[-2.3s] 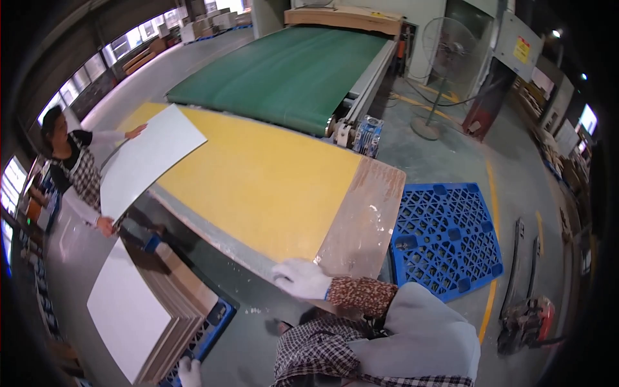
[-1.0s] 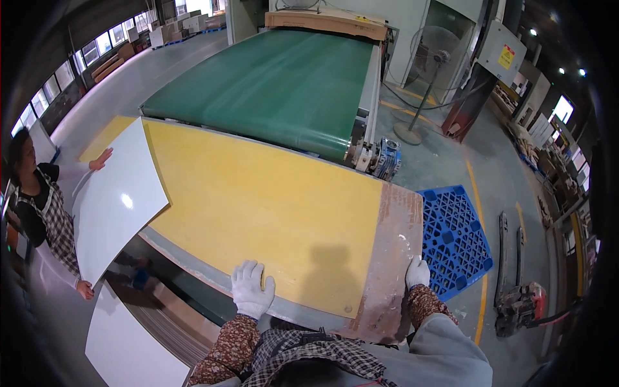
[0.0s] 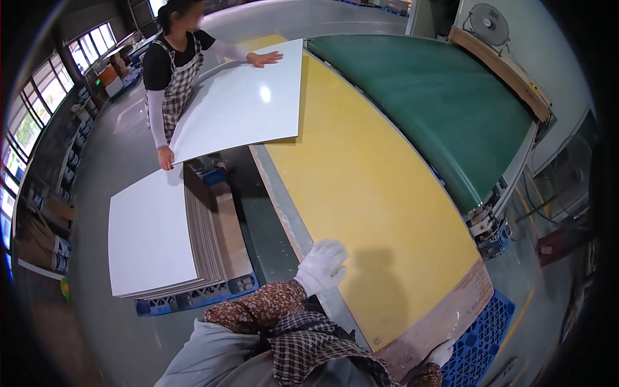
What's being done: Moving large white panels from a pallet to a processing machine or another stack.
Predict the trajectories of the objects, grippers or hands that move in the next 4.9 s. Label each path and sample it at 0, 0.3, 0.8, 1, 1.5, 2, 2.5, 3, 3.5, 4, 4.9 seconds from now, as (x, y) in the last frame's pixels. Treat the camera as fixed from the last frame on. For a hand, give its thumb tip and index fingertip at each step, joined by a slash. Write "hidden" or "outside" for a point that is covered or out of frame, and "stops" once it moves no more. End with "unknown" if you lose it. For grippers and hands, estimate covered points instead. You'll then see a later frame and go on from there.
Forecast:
left hand: (342, 268)/(345, 254) (345, 271)/(348, 258) (341, 266)/(342, 253) (344, 268)/(346, 255) (350, 265)/(350, 257) (347, 266)/(348, 259) (303, 185)/(293, 162) (294, 134)/(282, 119) (310, 112)/(298, 100) (286, 141)/(280, 123) (325, 204)/(325, 208)
right hand: (454, 337)/(445, 344) (452, 344)/(443, 346) (454, 336)/(444, 343) (456, 337)/(449, 341) (459, 343)/(456, 347) (463, 338)/(454, 347) (421, 291)/(435, 285) (351, 207)/(365, 191) (351, 211)/(365, 194) (351, 210)/(365, 195) (343, 193)/(354, 180)

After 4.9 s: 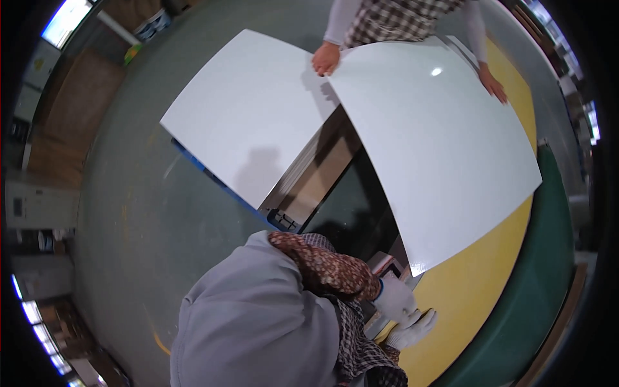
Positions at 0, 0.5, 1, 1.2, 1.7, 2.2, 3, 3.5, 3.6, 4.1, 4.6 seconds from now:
left hand: (400, 320)/(396, 313) (377, 336)/(383, 328) (374, 336)/(380, 329) (374, 335)/(380, 329) (368, 334)/(371, 330) (366, 333)/(370, 329) (361, 322)/(368, 321) stops
right hand: (417, 311)/(432, 309) (416, 308)/(433, 306) (421, 309)/(437, 308) (420, 308)/(435, 307) (414, 308)/(429, 306) (414, 312)/(428, 311) (407, 299)/(420, 300) stops

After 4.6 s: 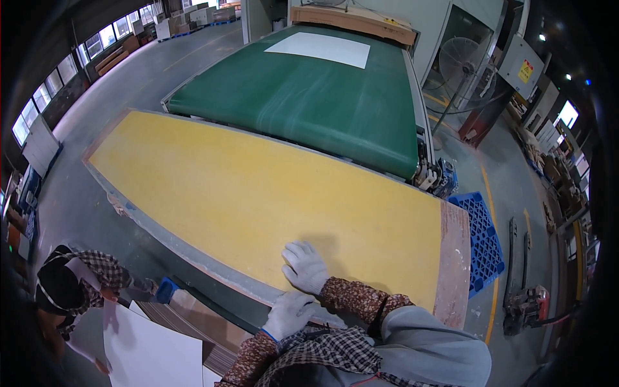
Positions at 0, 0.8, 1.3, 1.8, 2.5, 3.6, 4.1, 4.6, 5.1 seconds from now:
left hand: (314, 308)/(312, 300) (324, 301)/(321, 295) (328, 296)/(324, 290) (329, 296)/(324, 292) (315, 309)/(313, 300) (313, 294)/(311, 286) (290, 290)/(292, 282) (250, 281)/(258, 275) (249, 355)/(259, 359)
right hand: (287, 267)/(287, 255) (298, 258)/(296, 248) (297, 253)/(294, 239) (301, 253)/(298, 240) (287, 265)/(286, 251) (331, 145)/(328, 156) (320, 170)/(317, 173) (281, 282)/(277, 284) (308, 242)/(309, 240)

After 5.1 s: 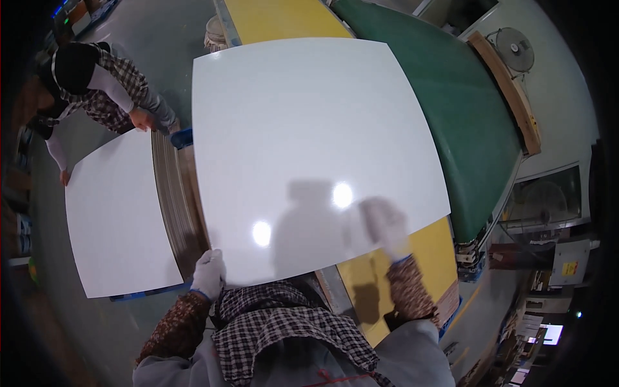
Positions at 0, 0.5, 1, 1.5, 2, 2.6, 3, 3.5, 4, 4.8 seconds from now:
large glossy white panel: (314, 150) (314, 150) (314, 150) (314, 150) (132, 215) (120, 215) (113, 228) (125, 219) (120, 221) (116, 241)
left hand: (217, 252)/(222, 262) (192, 270)/(196, 272) (147, 290)/(156, 292) (117, 310)/(125, 311) (120, 312)/(125, 311) (114, 303)/(114, 302) (111, 305)/(111, 302) (122, 296)/(123, 292) (119, 297)/(120, 296) (109, 292)/(104, 300)
right hand: (372, 209)/(371, 208) (415, 171)/(419, 179) (349, 179)/(354, 194) (249, 214)/(259, 228) (217, 223)/(225, 235) (205, 219)/(212, 220) (206, 217)/(213, 222) (212, 214)/(220, 214) (211, 218)/(219, 214) (227, 231)/(237, 228)

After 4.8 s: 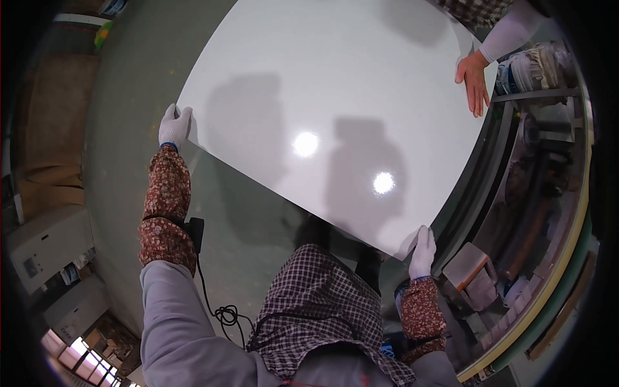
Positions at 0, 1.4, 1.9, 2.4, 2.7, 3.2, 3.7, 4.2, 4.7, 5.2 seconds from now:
large glossy white panel: (334, 97) (384, 120) (401, 110) stops
left hand: (188, 108)/(169, 107) (403, 211)/(408, 180) (384, 246)/(395, 221) (393, 232)/(400, 208) (379, 210)/(377, 180) (360, 236)/(358, 204) (393, 244)/(377, 207) (386, 243)/(375, 211) (397, 242)/(375, 213) (529, 271)/(543, 251)
right hand: (423, 225)/(423, 223) (398, 233)/(401, 228) (388, 275)/(389, 267) (410, 302)/(410, 296) (418, 303)/(418, 296) (474, 321)/(482, 312) (484, 337)/(497, 330) stops

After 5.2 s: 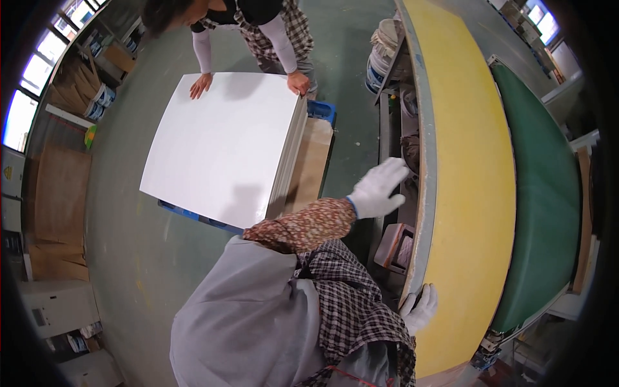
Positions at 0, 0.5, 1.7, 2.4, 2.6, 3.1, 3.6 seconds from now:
left hand: (401, 198)/(405, 169) (421, 208)/(430, 198) (426, 203)/(433, 197) (419, 213)/(430, 206) (412, 206)/(424, 200) (418, 202)/(424, 193) (418, 202)/(424, 193)
right hand: (415, 297)/(430, 287) (432, 316)/(442, 315) (436, 326)/(444, 329) (433, 328)/(440, 332) (427, 323)/(430, 326) (434, 323)/(440, 326) (434, 323)/(440, 327)

